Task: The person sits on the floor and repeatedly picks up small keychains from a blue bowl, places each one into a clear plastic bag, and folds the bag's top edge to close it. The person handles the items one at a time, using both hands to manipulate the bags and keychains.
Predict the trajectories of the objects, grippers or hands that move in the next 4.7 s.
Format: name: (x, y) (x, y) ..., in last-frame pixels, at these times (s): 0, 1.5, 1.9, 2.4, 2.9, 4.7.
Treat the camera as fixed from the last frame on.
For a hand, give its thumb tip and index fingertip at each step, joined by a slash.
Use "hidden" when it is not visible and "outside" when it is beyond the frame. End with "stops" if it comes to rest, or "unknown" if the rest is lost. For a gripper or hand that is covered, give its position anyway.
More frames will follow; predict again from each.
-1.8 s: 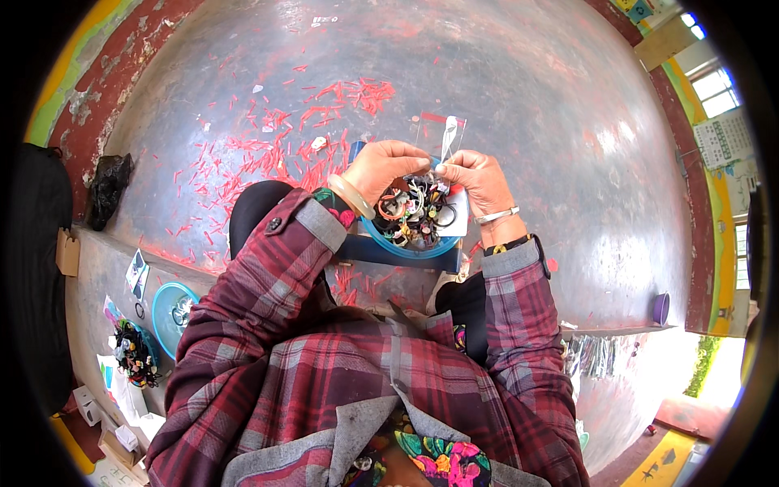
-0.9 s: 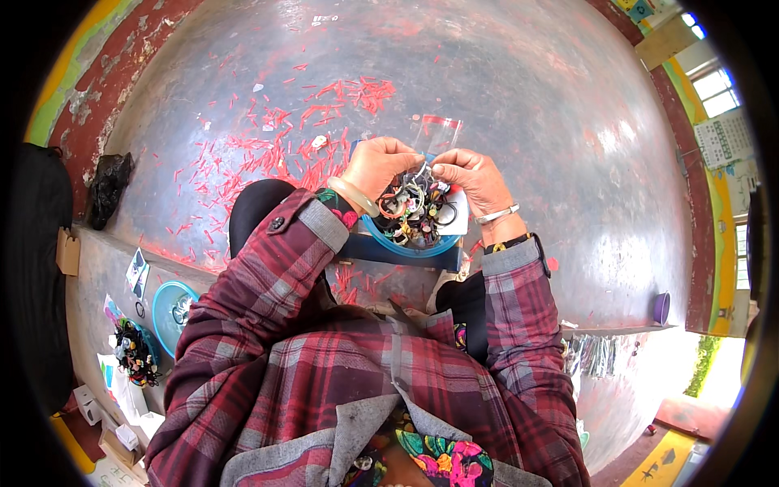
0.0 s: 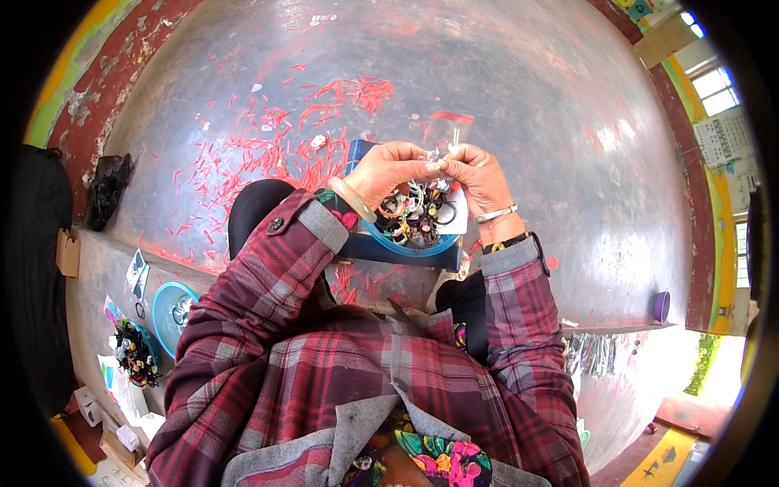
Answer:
clear plastic bag with red strip: (446, 134) (427, 133) (433, 145) (435, 159) (437, 160) (429, 161)
left hand: (430, 165)/(430, 163) (422, 154)/(425, 157) (417, 162)/(416, 160) (424, 173)/(419, 165) (415, 148)/(419, 153) (411, 141)/(421, 146)
right hand: (442, 163)/(448, 164) (423, 171)/(435, 174) (442, 165)/(445, 149) (442, 168)/(446, 165) (456, 151)/(454, 150) (457, 157)/(439, 159)

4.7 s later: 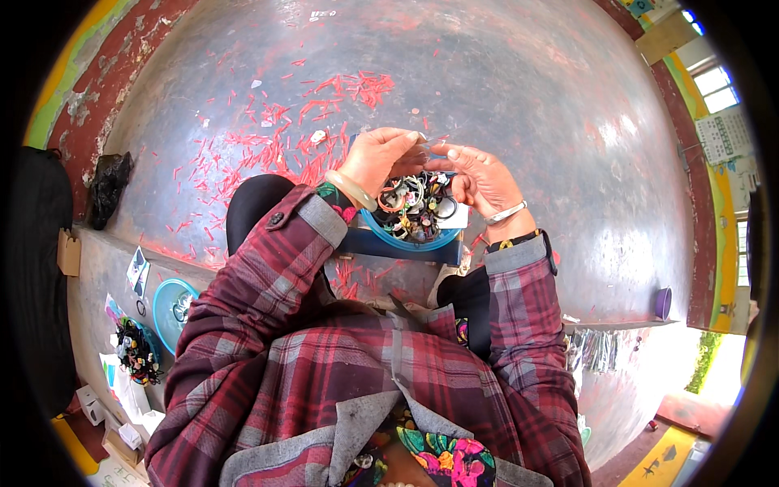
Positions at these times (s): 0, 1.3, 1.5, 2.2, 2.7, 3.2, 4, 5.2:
clear plastic bag with red strip: (428, 155) (429, 154) (430, 153) (431, 154) (444, 147) (423, 151) (405, 102) (423, 129)
orange loop keychain: (392, 197) hidden hidden hidden hidden hidden (393, 199) (461, 147)
left hand: (411, 134)/(421, 139) (416, 135)/(434, 133) (418, 136)/(436, 132) (417, 138)/(431, 142) (406, 128)/(414, 127) (422, 151)/(428, 147) (401, 89)/(404, 94) (415, 124)/(418, 129)
right hand: (457, 150)/(439, 152) (459, 146)/(438, 149) (463, 140)/(437, 144) (460, 142)/(431, 150) (451, 153)/(442, 145) (435, 176)/(431, 172) (413, 195)/(407, 192) (472, 150)/(464, 150)

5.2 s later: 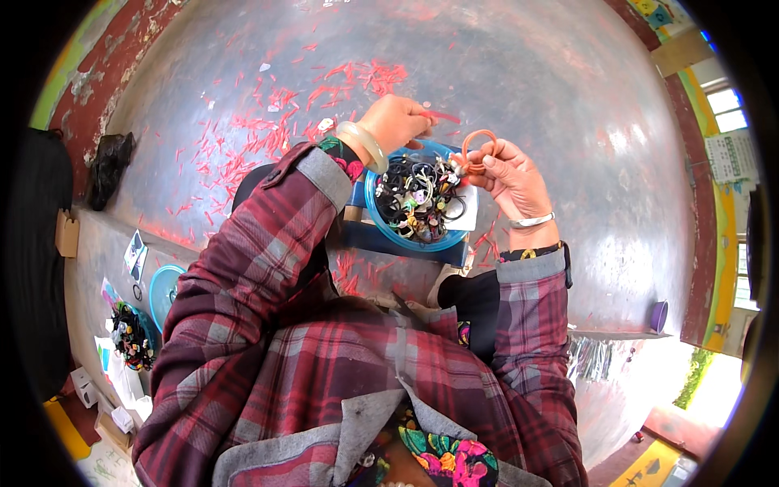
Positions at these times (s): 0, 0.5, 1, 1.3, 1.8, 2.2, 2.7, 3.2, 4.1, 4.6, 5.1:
clear plastic bag with red strip: (437, 127) (450, 155) stops
orange loop keychain: (477, 151) (464, 148) (458, 162) (459, 156) (465, 143) (463, 136) (468, 140) (464, 142) (468, 145) (467, 150) (461, 150)
left hand: (429, 121)/(432, 126) (442, 155)/(446, 154) (450, 158)/(452, 160) (452, 149)/(457, 155) (452, 152)/(455, 155) (451, 141)/(461, 146) (447, 137)/(460, 142) (453, 141)/(464, 148) (450, 137)/(462, 146) stops
right hand: (489, 155)/(480, 153) (479, 157)/(475, 147) (471, 163)/(464, 151) (469, 163)/(464, 143) (474, 148)/(477, 127) (466, 149)/(472, 130) (470, 147)/(474, 132) (474, 147)/(474, 133) (470, 144)/(465, 137) (480, 148)/(481, 142) (479, 153)/(479, 149)

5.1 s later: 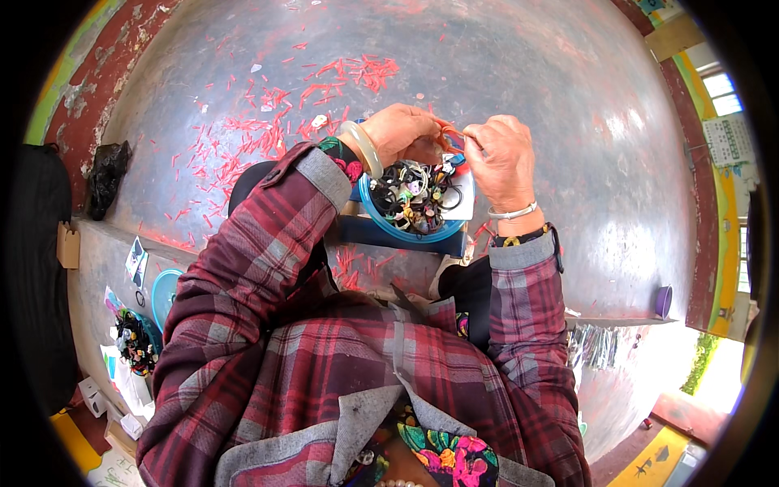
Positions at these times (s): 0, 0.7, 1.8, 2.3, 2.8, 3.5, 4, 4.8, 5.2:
clear plastic bag with red strip: (439, 145) (437, 143) (438, 149) (439, 150) (442, 151) (444, 149) (442, 142) (444, 150) (442, 125)
orange loop keychain: (453, 138) (459, 134) (455, 148) (454, 145) (454, 146) (448, 151) (437, 143) (440, 151) (437, 129)
left hand: (438, 127)/(452, 131) (437, 122)/(449, 129) (444, 130)/(458, 138) (446, 131)/(459, 136) (448, 133)/(462, 136) (447, 131)/(462, 136) (439, 115)/(455, 119) (446, 128)/(459, 131) (432, 103)/(453, 103)
right hand: (471, 140)/(471, 135) (454, 143)/(453, 124) (448, 162)/(444, 149) (447, 151)/(443, 144) (448, 146)/(450, 148) (442, 175)/(438, 161) (453, 144)/(454, 131) (454, 153)/(452, 143) (459, 131)/(456, 125)

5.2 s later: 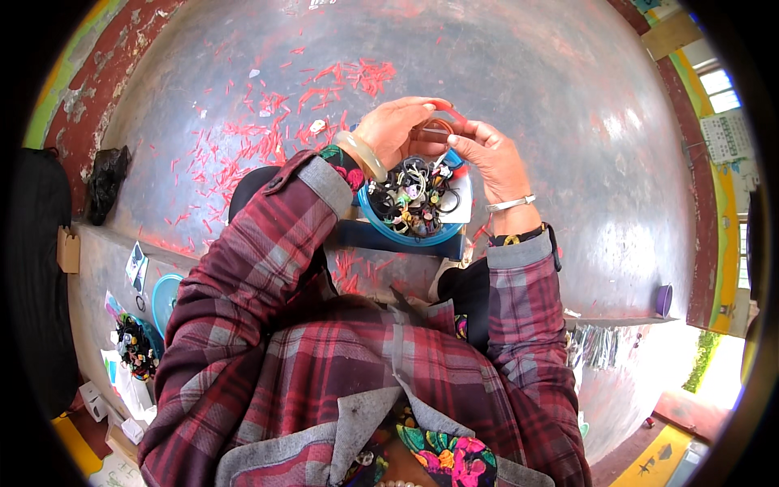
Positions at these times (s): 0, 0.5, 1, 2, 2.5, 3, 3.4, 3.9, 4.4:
clear plastic bag with red strip: (438, 129) (443, 128) (450, 129) (447, 136) (443, 136) (445, 131) (439, 124) (425, 115) (421, 109)
orange loop keychain: (433, 133) (439, 134) (446, 139) (442, 144) (440, 145) (440, 141) (437, 135) (425, 124) (423, 116)
left hand: (428, 107)/(449, 107) (437, 107)/(449, 109) (438, 115)/(447, 122) (440, 121)/(443, 124) (432, 117)/(427, 119) (435, 118)/(444, 124) (430, 108)/(440, 116) (418, 96)/(428, 101) (406, 89)/(416, 91)

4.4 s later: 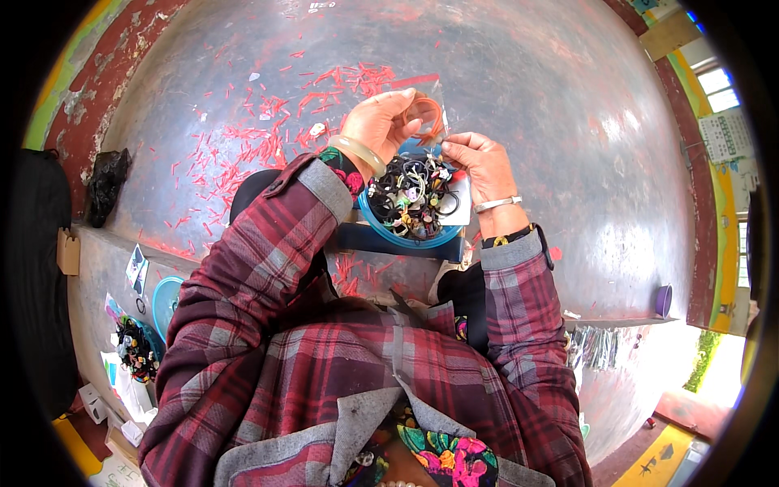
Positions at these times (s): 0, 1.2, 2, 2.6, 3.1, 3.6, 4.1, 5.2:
clear plastic bag with red strip: (420, 112) (439, 136) (436, 144) (438, 155) stops
orange loop keychain: (422, 119) (436, 148) (433, 152) hidden hidden hidden hidden hidden
left hand: (405, 92)/(415, 95) (431, 114)/(439, 115) (434, 123)/(444, 124) (443, 142)/(450, 137) (442, 147)/(447, 139) (442, 147)/(447, 138) (442, 148)/(448, 139) (443, 136)/(449, 136)
right hand: (445, 145)/(444, 142) (459, 132)/(459, 126) (460, 136)/(461, 127) (452, 140)/(455, 133) (452, 141)/(457, 142) (452, 141)/(456, 140) stops

